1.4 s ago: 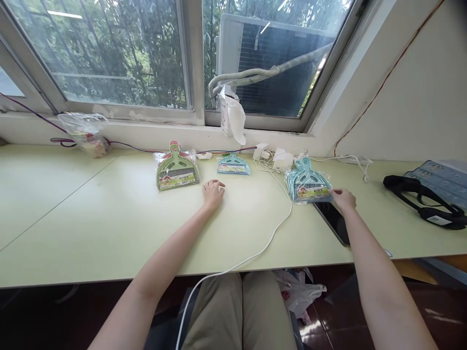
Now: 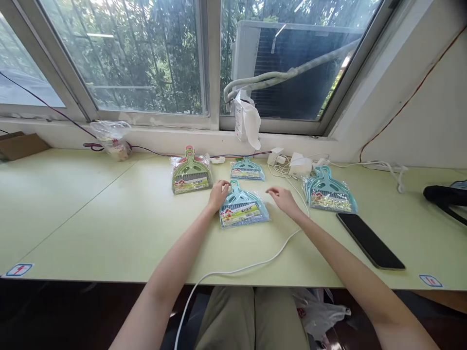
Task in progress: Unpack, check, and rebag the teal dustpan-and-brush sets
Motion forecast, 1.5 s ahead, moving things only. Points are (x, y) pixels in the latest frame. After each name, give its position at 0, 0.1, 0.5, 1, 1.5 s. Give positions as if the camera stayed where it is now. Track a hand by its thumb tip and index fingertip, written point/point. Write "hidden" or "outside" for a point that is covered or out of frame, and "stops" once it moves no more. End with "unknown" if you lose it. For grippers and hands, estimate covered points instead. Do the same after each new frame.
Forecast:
left hand: (226, 184)/(231, 186) (229, 184)/(232, 185) (243, 178)/(246, 179) (239, 175)/(239, 176) (237, 175)/(239, 178)
right hand: (268, 193)/(264, 195) (265, 189)/(258, 188) (257, 180)/(248, 179) (259, 174)/(257, 177) (259, 173)/(257, 175)

